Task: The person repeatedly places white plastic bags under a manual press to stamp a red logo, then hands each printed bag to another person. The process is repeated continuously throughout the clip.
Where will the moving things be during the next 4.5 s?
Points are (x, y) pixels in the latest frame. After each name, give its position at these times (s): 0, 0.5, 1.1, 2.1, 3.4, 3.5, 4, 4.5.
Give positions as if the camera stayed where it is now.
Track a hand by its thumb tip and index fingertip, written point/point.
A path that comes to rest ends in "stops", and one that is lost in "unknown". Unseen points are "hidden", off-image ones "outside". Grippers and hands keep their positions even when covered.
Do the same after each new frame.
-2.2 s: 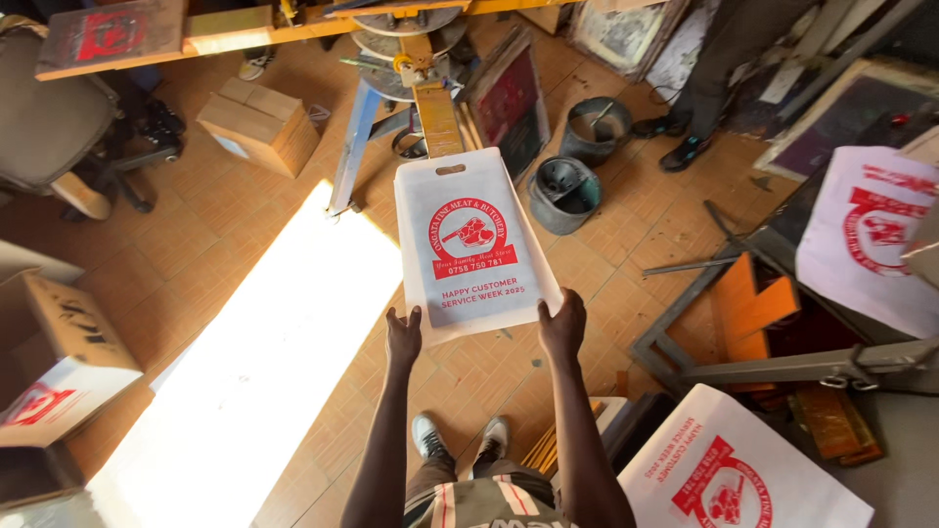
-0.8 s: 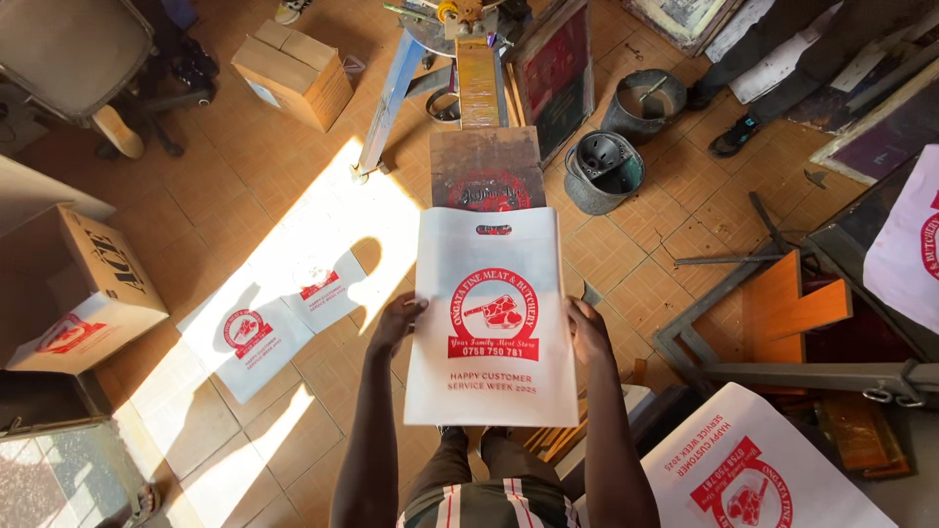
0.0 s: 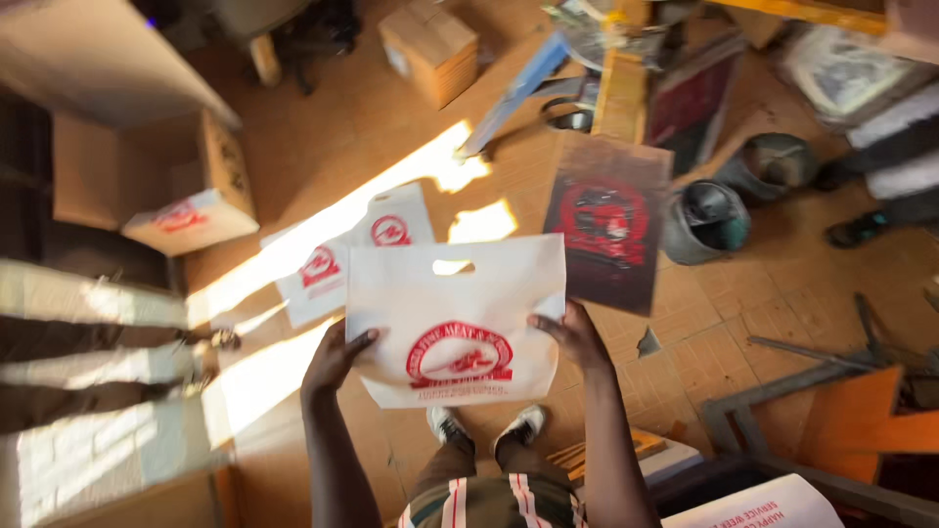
white bag with red logo: (456, 323) (220, 363) (92, 384) hidden hidden hidden hidden hidden
left hand: (386, 330)/(382, 329) (153, 435)/(169, 438) (42, 489)/(65, 485) (413, 304)/(421, 298) (588, 274)/(578, 242) (589, 267)/(575, 229) (583, 289)/(575, 249) (598, 247)/(582, 209)
right hand: (524, 315)/(526, 295) (274, 305)/(276, 306) (142, 287)/(156, 300) (453, 289)/(450, 290) (624, 275)/(659, 265) (629, 262)/(664, 252) (587, 282)/(615, 271) (629, 238)/(651, 222)

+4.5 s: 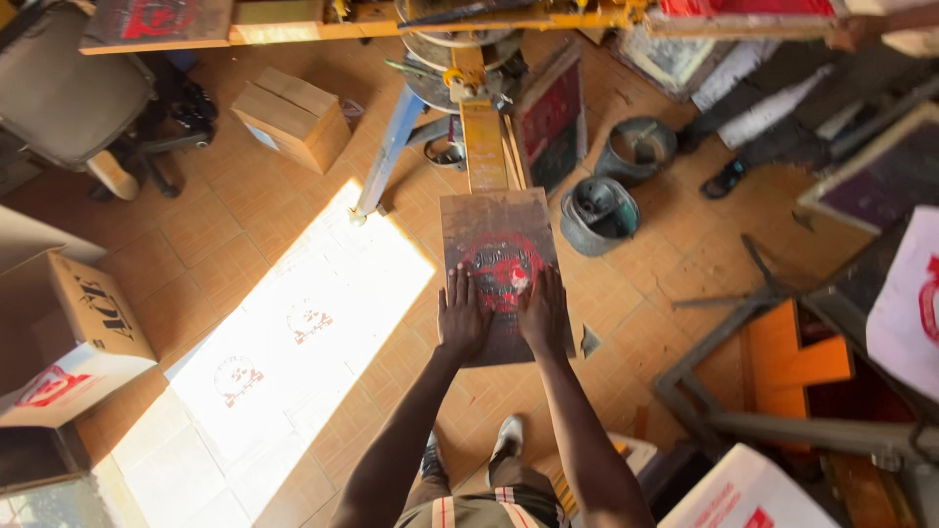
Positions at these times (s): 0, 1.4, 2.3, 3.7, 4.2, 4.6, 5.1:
ink-stained wooden press platen: (503, 276) (504, 269) (491, 273) (497, 275) (471, 275) (335, 260) (335, 260)
left hand: (497, 308)/(471, 275) (467, 336)/(470, 334) (514, 331)/(484, 298) (494, 368)/(497, 333) (492, 371)/(490, 340) (469, 388)/(479, 354) (498, 411)/(515, 379)
right hand: (522, 292)/(536, 270) (565, 335)/(559, 335) (512, 322)/(526, 296) (516, 346)/(529, 325) (497, 337)/(516, 310) (468, 368)/(467, 355) (500, 387)/(502, 377)

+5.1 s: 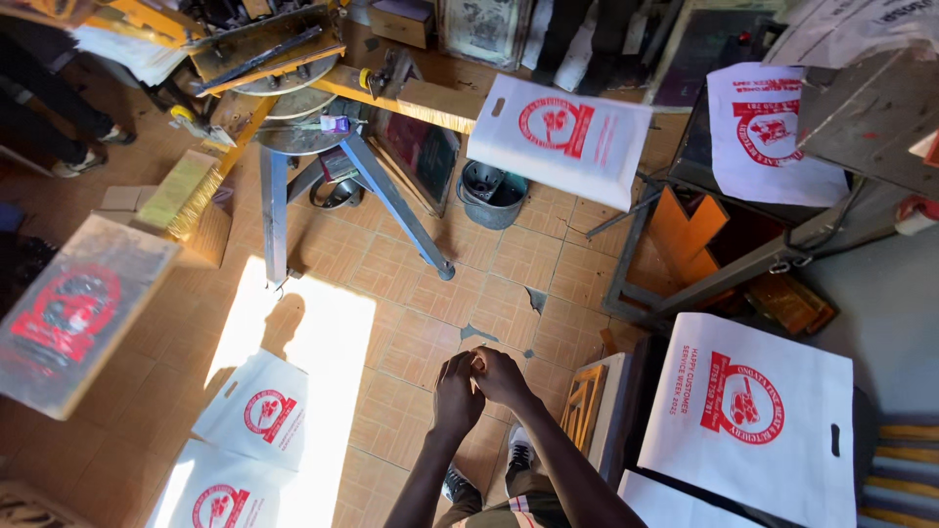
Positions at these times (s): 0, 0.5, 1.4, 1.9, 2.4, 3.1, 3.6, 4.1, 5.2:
white bag with red logo: (559, 136) (484, 247) (426, 342) (429, 368) (456, 416) outside outside outside hidden
left hand: (475, 391)/(476, 356) (464, 354)/(439, 337) (383, 392)/(371, 384) (383, 387)/(366, 384) (403, 434)/(394, 422) outside outside outside (377, 466)/(380, 455)
right hand: (467, 370)/(465, 361) (486, 324)/(485, 310) (495, 327)/(502, 315) (476, 319)/(478, 313) (505, 400)/(496, 382) outside outside outside (371, 444)/(365, 446)

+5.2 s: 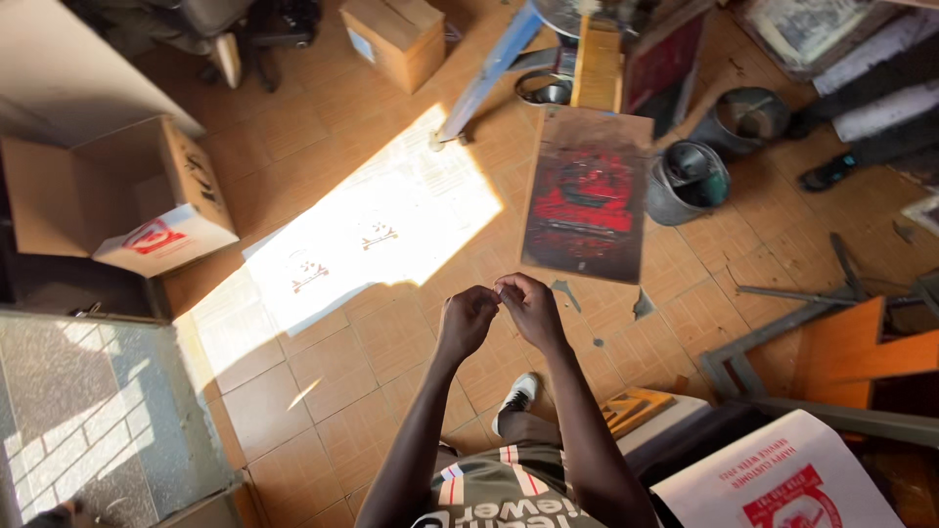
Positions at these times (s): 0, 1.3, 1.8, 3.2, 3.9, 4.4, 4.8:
ink-stained wooden press platen: (588, 194) (583, 194) (582, 188) (585, 186) (426, 126) stops
left hand: (492, 308)/(499, 302) (537, 269)/(530, 237) (538, 269)/(527, 237) (536, 279)/(528, 253) (528, 273)/(532, 265) (545, 276)/(550, 272) (576, 270)/(583, 263)
right hand: (500, 289)/(494, 287) (590, 257)/(614, 245) (598, 264)/(616, 252) (592, 270)/(613, 258) (533, 268)/(527, 267) (552, 277)/(542, 272) (585, 269)/(579, 268)

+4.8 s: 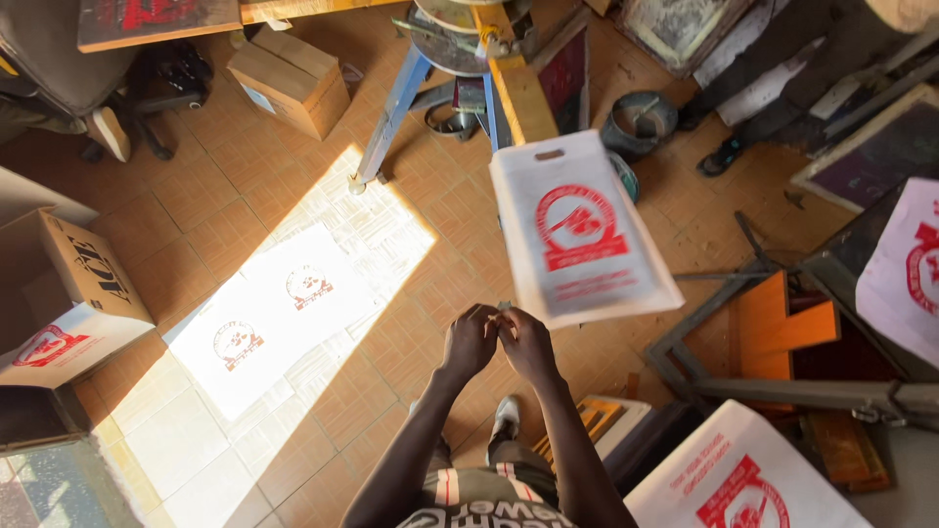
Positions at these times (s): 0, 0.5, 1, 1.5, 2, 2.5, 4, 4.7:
white bag with red logo: (580, 229) (543, 215) (520, 230) (511, 275) (496, 321) (489, 337) outside outside
left hand: (493, 323)/(499, 314) (445, 318)/(427, 302) (436, 317)/(425, 303) (427, 319)/(413, 312) (442, 341)/(437, 328) (433, 349)/(432, 338) outside outside
right hand: (500, 322)/(495, 322) (546, 298)/(546, 286) (571, 294)/(581, 283) (563, 307)/(561, 302) (561, 318)/(563, 314) (546, 349)/(550, 336) outside (101, 511)/(98, 503)

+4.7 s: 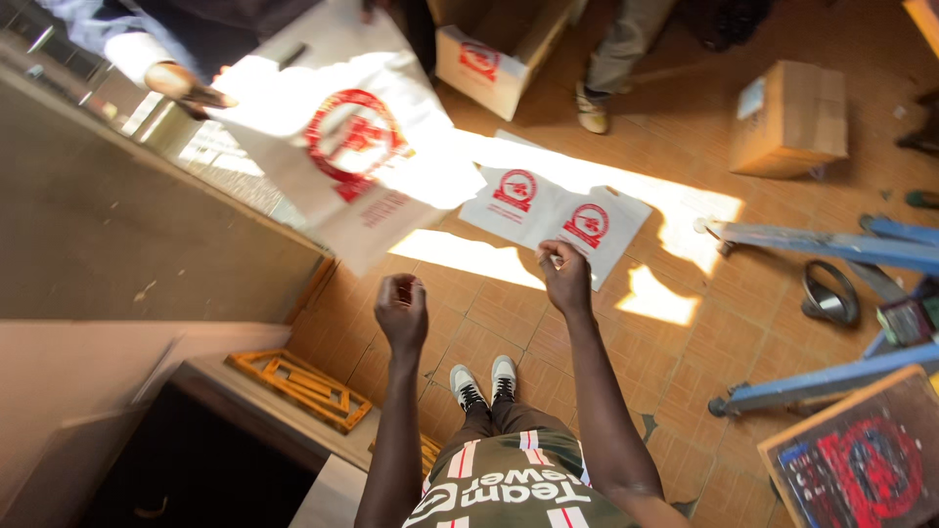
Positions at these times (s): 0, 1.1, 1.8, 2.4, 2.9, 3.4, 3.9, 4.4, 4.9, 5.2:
white bag with red logo: hidden hidden hidden outside outside outside outside (814, 522) outside outside
ink-stained wooden press platen: (866, 459) (878, 472) (897, 475) (914, 294) (914, 294) hidden hidden hidden hidden hidden
left hand: (416, 281)/(415, 280) (825, 493)/(827, 454) (778, 485)/(798, 452) outside/(810, 525) outside (770, 466)/(757, 445) (728, 449)/(718, 429) (754, 444)/(745, 431) (768, 465)/(767, 451) (748, 465)/(743, 448)
right hand: (540, 253)/(539, 245) outside outside outside/(814, 527) outside outside outside outside outside outside

